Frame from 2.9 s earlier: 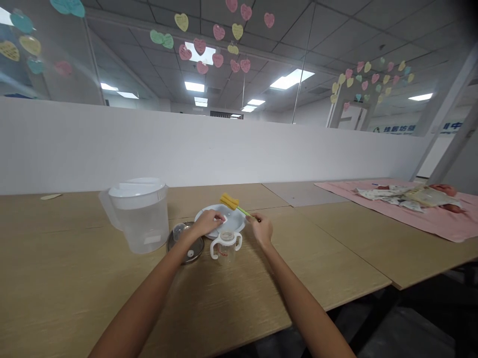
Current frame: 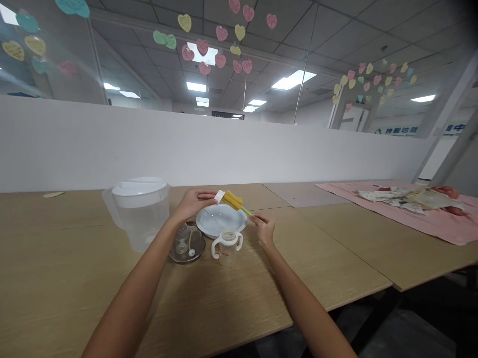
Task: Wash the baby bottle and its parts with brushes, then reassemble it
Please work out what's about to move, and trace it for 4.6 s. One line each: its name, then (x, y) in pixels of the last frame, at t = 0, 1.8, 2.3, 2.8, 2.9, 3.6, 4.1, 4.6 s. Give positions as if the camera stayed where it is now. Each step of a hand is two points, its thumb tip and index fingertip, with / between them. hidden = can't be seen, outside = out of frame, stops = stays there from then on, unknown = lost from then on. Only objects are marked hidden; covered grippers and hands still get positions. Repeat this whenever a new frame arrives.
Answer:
white screw collar ring: (220, 196) hidden hidden (182, 246) stops

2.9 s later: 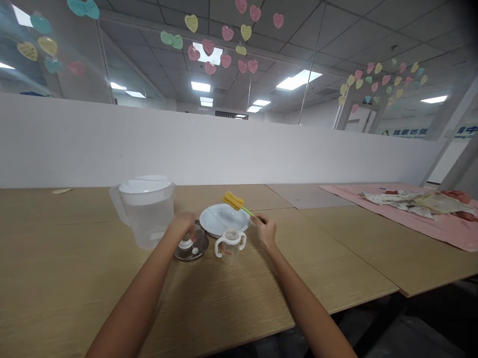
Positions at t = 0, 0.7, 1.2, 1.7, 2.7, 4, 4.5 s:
yellow sponge brush with green handle: (244, 209) (244, 208) (244, 207) (244, 208) (256, 198) (239, 214) (237, 214)
clear baby bottle with white handles: (231, 247) (231, 247) (231, 247) (231, 247) (231, 210) (218, 206) (202, 199)
left hand: (194, 241)/(190, 236) (193, 242)/(192, 238) (191, 245)/(190, 240) (197, 239)/(195, 237) (235, 216)/(234, 198) (227, 215)/(237, 206) (210, 203)/(223, 199)
right hand: (252, 217)/(251, 217) (252, 217)/(251, 217) (252, 216)/(251, 217) (252, 216)/(251, 217) (263, 213)/(264, 213) (248, 224)/(246, 223) (253, 223)/(253, 221)

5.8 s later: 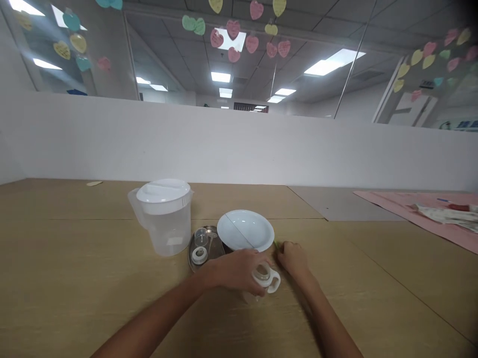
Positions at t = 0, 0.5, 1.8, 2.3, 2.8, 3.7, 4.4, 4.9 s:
clear baby bottle with white handles: (260, 280) (252, 262) stops
clear nipple with weighted straw: (211, 238) hidden (232, 216) (243, 213) (242, 214) (246, 216) (251, 222) (258, 215)
thin wire straw brush: (239, 230) (239, 230) (261, 178) (274, 172) (273, 172) (256, 174) (258, 179) (265, 174)
right hand: (283, 251)/(282, 253) (254, 228)/(251, 233) (259, 191)/(258, 181) (259, 187)/(255, 188) (258, 188)/(254, 189) (259, 185)/(254, 183) (267, 182)/(266, 194) (273, 177)/(270, 189)

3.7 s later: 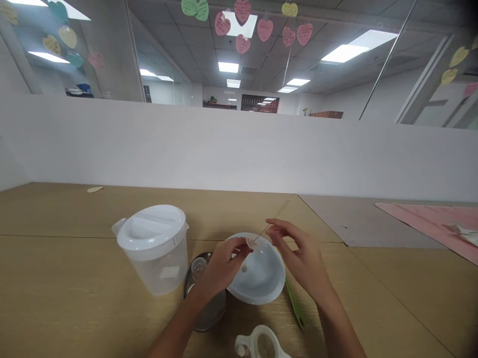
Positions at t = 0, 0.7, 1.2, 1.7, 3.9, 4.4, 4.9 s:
clear nipple with weighted straw: (252, 244) (258, 254) (267, 248) (254, 248) (256, 268) (256, 294) (252, 315)
thin wire straw brush: (270, 224) (276, 243) (286, 238) (358, 227) (247, 264) stops
left hand: (249, 249)/(257, 249) (258, 255)/(266, 264) (260, 255)/(269, 267) (244, 249)/(251, 254) (252, 316)/(254, 288) unknown
right hand: (273, 233)/(266, 224) (285, 236)/(283, 248) (294, 229)/(288, 240) (361, 218)/(353, 221) (254, 274)/(252, 277) (260, 303)/(255, 309) (263, 314)/(257, 321)

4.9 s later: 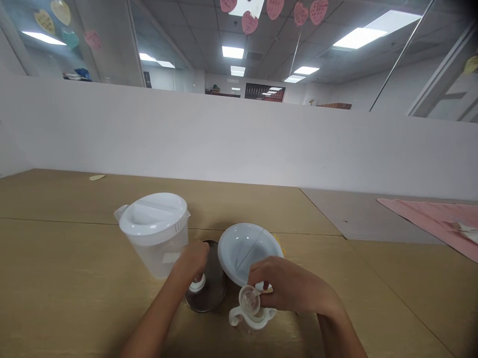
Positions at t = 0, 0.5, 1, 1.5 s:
white screw collar ring: (196, 282) (199, 276) (234, 242) (257, 247)
clear nipple with weighted straw: (250, 299) (252, 296) (245, 250) (255, 245)
left hand: (195, 279)/(205, 265) (196, 266)/(203, 263) (235, 249)/(236, 254) (245, 251)/(258, 248)
right hand: (261, 299)/(255, 305) (261, 288)/(255, 290) (241, 266)/(233, 236) (250, 249)/(243, 240)

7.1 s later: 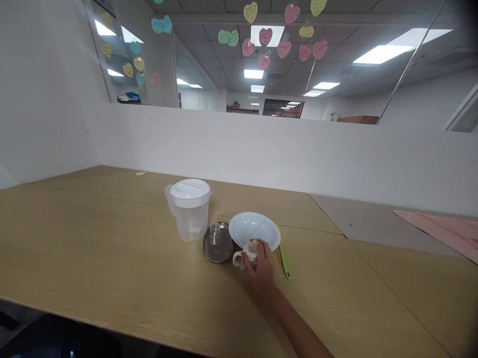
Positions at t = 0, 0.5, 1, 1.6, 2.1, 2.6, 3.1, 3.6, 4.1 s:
right hand: (245, 254)/(249, 243) (245, 253)/(250, 240) (247, 255)/(253, 246) (250, 258)/(254, 240) (250, 257)/(253, 242) (255, 257)/(258, 242) (261, 251)/(252, 243) (262, 246)/(255, 244) (266, 253)/(261, 249)

